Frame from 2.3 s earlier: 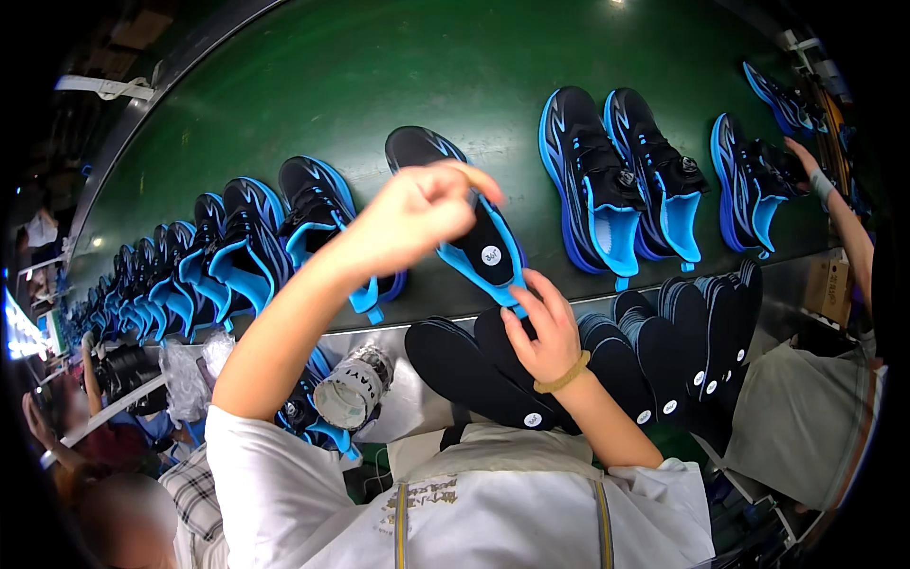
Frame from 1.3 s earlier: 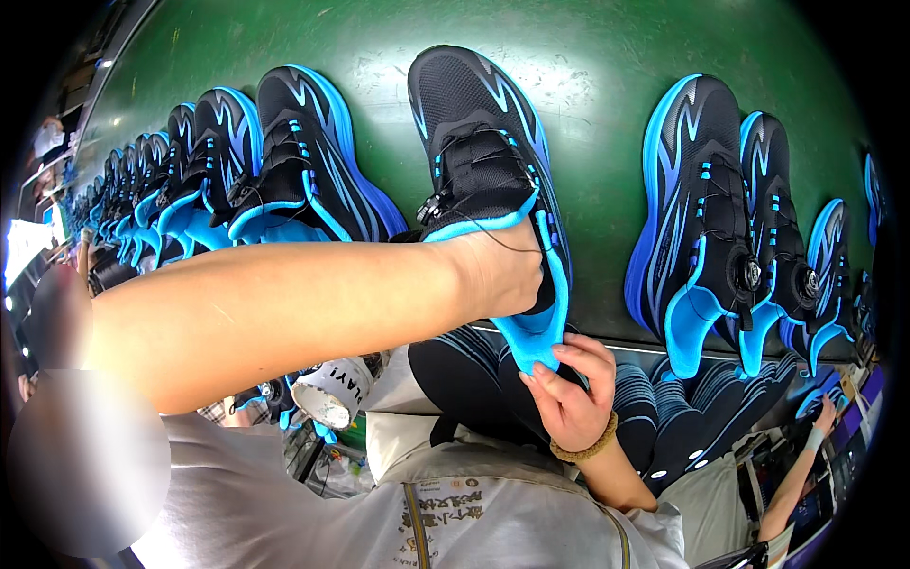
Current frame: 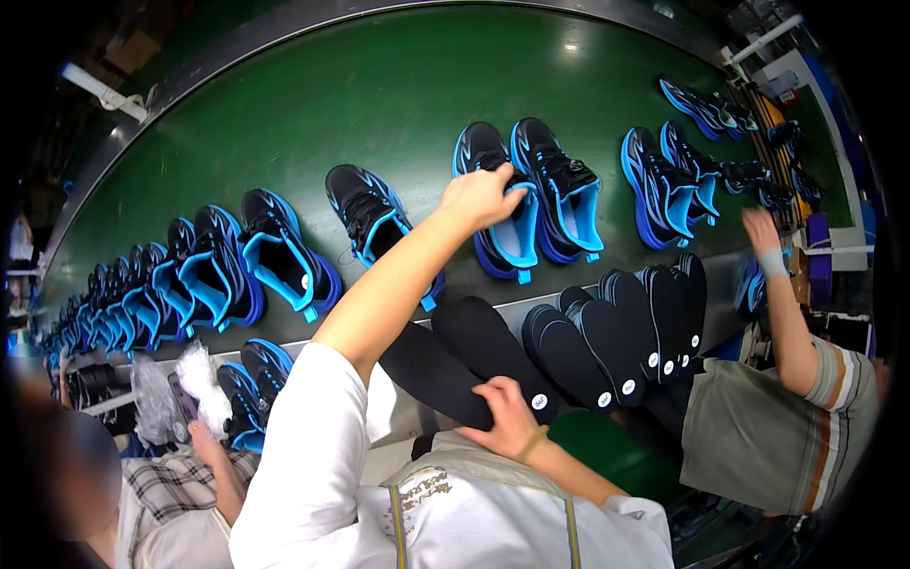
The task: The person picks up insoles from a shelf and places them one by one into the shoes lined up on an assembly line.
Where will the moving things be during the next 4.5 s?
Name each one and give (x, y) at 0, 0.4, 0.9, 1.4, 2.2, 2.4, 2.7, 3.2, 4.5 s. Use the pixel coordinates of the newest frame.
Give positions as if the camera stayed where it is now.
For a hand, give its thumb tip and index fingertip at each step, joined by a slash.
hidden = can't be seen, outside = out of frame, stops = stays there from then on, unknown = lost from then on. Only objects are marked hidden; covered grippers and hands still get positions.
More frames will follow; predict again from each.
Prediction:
black insole with blue underside: (434, 376) (567, 226) (516, 224) (504, 219) (494, 217) (493, 218) (503, 219) stops
left hand: (522, 196)/(504, 171) (505, 155)/(490, 174) (503, 175)/(487, 190) (504, 184)/(486, 180) (496, 183)/(485, 194) (496, 183)/(483, 194) (503, 183)/(484, 199) (503, 183)/(492, 192) (496, 177)/(483, 169)
right hand: (463, 431)/(476, 383) (597, 300)/(606, 287) (540, 252)/(542, 252) (509, 264)/(518, 240) (492, 237)/(495, 237) (499, 245)/(497, 240) (513, 246)/(506, 242) (523, 259)/(514, 248) (507, 273)/(524, 263)

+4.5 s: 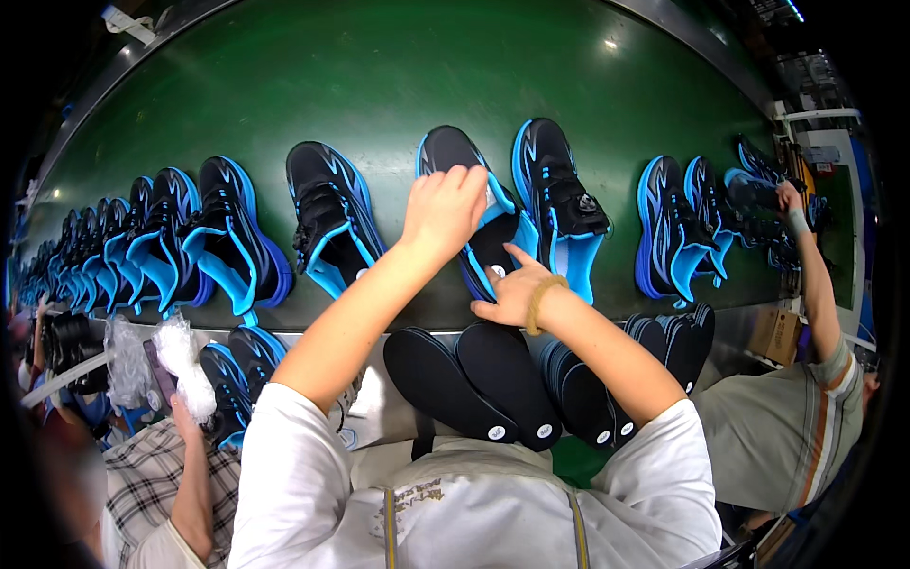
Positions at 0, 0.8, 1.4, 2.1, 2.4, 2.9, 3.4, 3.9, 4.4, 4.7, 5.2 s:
black and blue sneaker: (476, 211) (475, 223) (424, 244) stops
black and blue sneaker: (559, 206) (559, 206) (550, 230) (553, 240) (547, 216) (529, 179) (542, 213) (536, 220) (537, 224) (535, 230) (543, 236)
black insole with blue underside: (493, 249) hidden hidden (446, 285) stops
black insole with blue underside: (506, 381) (506, 381) (518, 381) (590, 431) (652, 381) (614, 298) (576, 246) (579, 249) (569, 238) (568, 238) (567, 252)
left hand: (490, 192)/(476, 180) (494, 223)/(489, 218) (524, 237)/(517, 235) (516, 176)/(486, 164) (573, 240)/(578, 198) (583, 207)/(579, 191) (595, 222)/(570, 203) (596, 213)/(568, 196) (589, 219)/(561, 213) (587, 223)/(556, 218) (571, 213)/(537, 185)
right hand: (480, 303)/(503, 287) (531, 360)/(540, 328) (536, 404)/(554, 378) (606, 433)/(602, 432) (671, 373)/(662, 371) (639, 287)/(638, 288) (576, 247)/(580, 240) (589, 271)/(593, 268) (568, 244)/(559, 224) (565, 259)/(558, 237) (565, 293)/(562, 272)

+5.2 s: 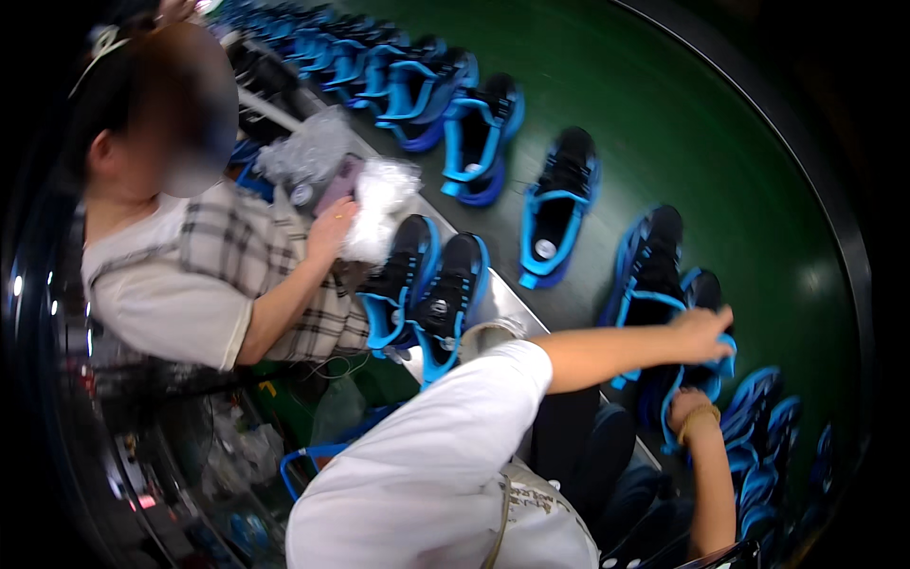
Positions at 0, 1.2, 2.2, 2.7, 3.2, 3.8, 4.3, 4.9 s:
black and blue sneaker: (746, 413) (746, 413) (746, 413) (743, 429) (723, 410) (717, 400) (717, 405) (724, 393)
black insole with blue underside: (694, 381) (682, 397) stops
black insole with blue underside: hidden (586, 441) (600, 476) (729, 547) (729, 458) (718, 422) (708, 406) (707, 382)
left hand: (728, 353)/(722, 321) (684, 340)/(687, 332) (759, 436)/(743, 413) (763, 436)/(773, 412) (764, 399)/(734, 388) (751, 407)/(744, 383) (728, 406)/(733, 392) (754, 375)/(740, 365)
right hand: (669, 407)/(676, 394) (651, 433)/(665, 422) (576, 518)/(610, 505) outside (712, 489)/(710, 490) (691, 450)/(704, 451) (699, 407)/(699, 400) (724, 332)/(717, 329)

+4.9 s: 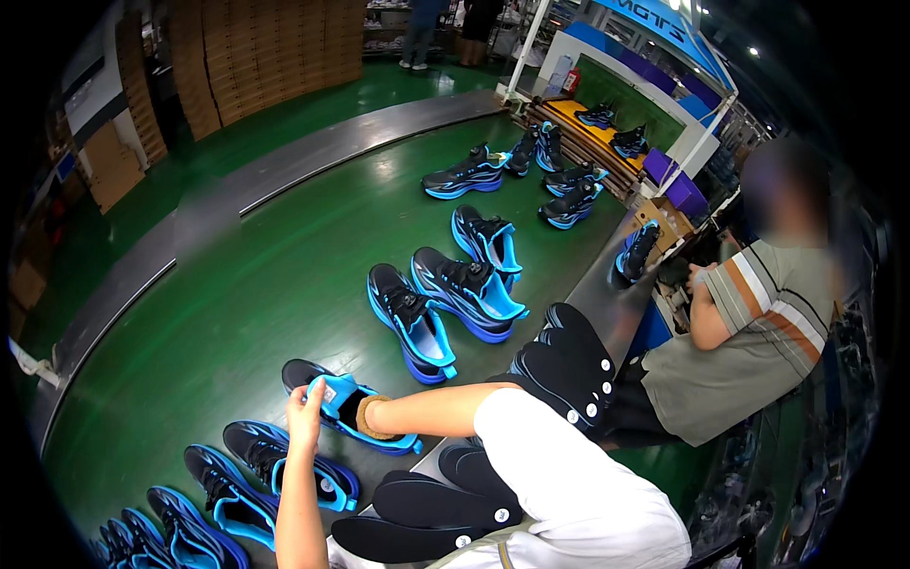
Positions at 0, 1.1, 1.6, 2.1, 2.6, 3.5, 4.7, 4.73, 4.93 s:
black and blue sneaker: (409, 320) (409, 320) (409, 320) (409, 320) (409, 320) (404, 343) (393, 358) stops
black insole with blue underside: (353, 411) (362, 419) (372, 426) stops
black insole with blue underside: hidden (438, 496) (438, 496) (438, 496) (449, 485) (535, 383) (407, 363) stops
left hand: (321, 383)/(321, 391) (331, 387)/(313, 380) (344, 424)/(338, 423) (339, 396)/(335, 396) (280, 367)/(297, 366) (397, 325)/(380, 323) (386, 338)/(376, 348) (384, 337)/(375, 347) (377, 331)/(374, 352)
right hand: (302, 398)/(304, 401) (386, 451)/(406, 435) (434, 469)/(419, 459) (482, 518)/(466, 493) (491, 511)/(491, 483) (557, 392)/(549, 391) (421, 382)/(426, 368) (425, 385)/(431, 370) (437, 384)/(438, 373)

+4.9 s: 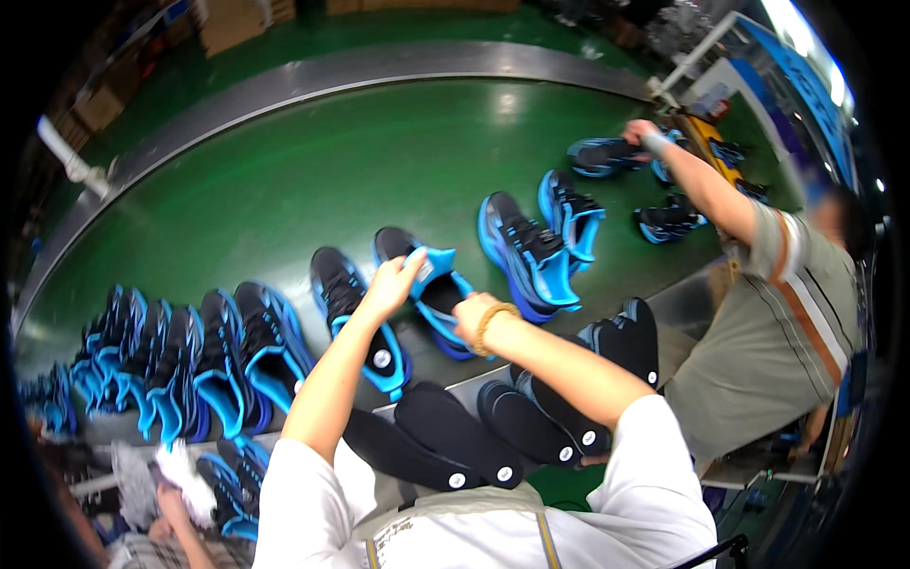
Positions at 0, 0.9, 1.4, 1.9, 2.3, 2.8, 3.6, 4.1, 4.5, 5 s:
black and blue sneaker: (526, 256) (526, 256) (526, 256) (526, 256) (526, 256) (526, 256) (501, 283) stops
black insole with blue underside: (445, 296) (442, 302) (443, 312) (451, 322) stops
black insole with blue underside: hidden (411, 436) (411, 436) (411, 436) (411, 436) (428, 440) (562, 294) (526, 295) (509, 281) (507, 283)
left hand: (423, 254)/(413, 274) (424, 263)/(417, 280) (427, 285)/(415, 265) (422, 319)/(417, 311) (400, 261)/(398, 268) (511, 230)/(492, 246) (508, 247)/(484, 253) (507, 246)/(486, 261) (511, 252)/(492, 249) (514, 253)/(493, 248)
right hand: (460, 334)/(467, 323) (468, 341)/(454, 321) (448, 350)/(469, 347) (474, 387)/(475, 370) (445, 445)/(440, 419) (455, 474)/(456, 437) (581, 325)/(580, 322) (546, 313)/(546, 312) (508, 302)/(511, 295) (512, 306)/(513, 303)

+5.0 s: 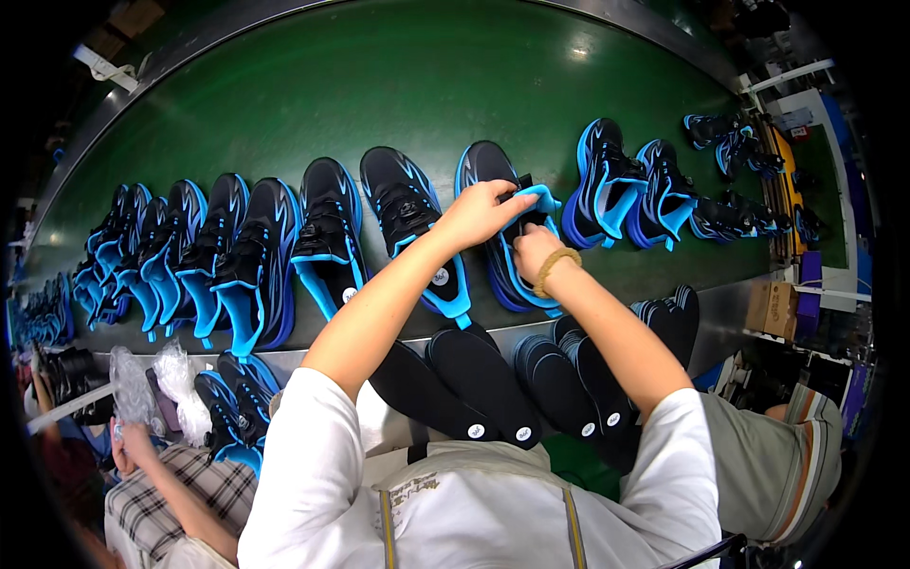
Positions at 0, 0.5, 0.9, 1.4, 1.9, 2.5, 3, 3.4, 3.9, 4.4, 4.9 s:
black and blue sneaker: (603, 182) (603, 182) (603, 182) (603, 182) (603, 182) (603, 182) (603, 182) (605, 184) (584, 212) (569, 206) (573, 206)
black insole with blue underside: (522, 230) (522, 234) (522, 235) (523, 245) (521, 262) stops
black insole with blue underside: hidden hidden hidden (510, 371) (510, 371) (510, 371) (535, 376) (676, 344) (621, 265) (582, 223) (580, 216)
left hand: (533, 201)/(512, 188) (527, 197)/(514, 197) (521, 188)/(492, 179) (520, 210)/(517, 178) (514, 205)/(502, 195) (513, 196)/(506, 201) (607, 163)/(586, 153) (617, 183)/(620, 151) (606, 186)/(576, 182) (595, 179)/(569, 185) (604, 181)/(577, 186)
right hand: (521, 257)/(523, 253) (515, 255)/(515, 253) (518, 277)/(515, 266) (516, 296)/(527, 292) (542, 332)/(541, 307) (521, 411)/(540, 388) (542, 422)/(554, 410) (673, 356)/(669, 354) (621, 257)/(620, 259) (579, 252)/(590, 240) (579, 229)/(578, 227)

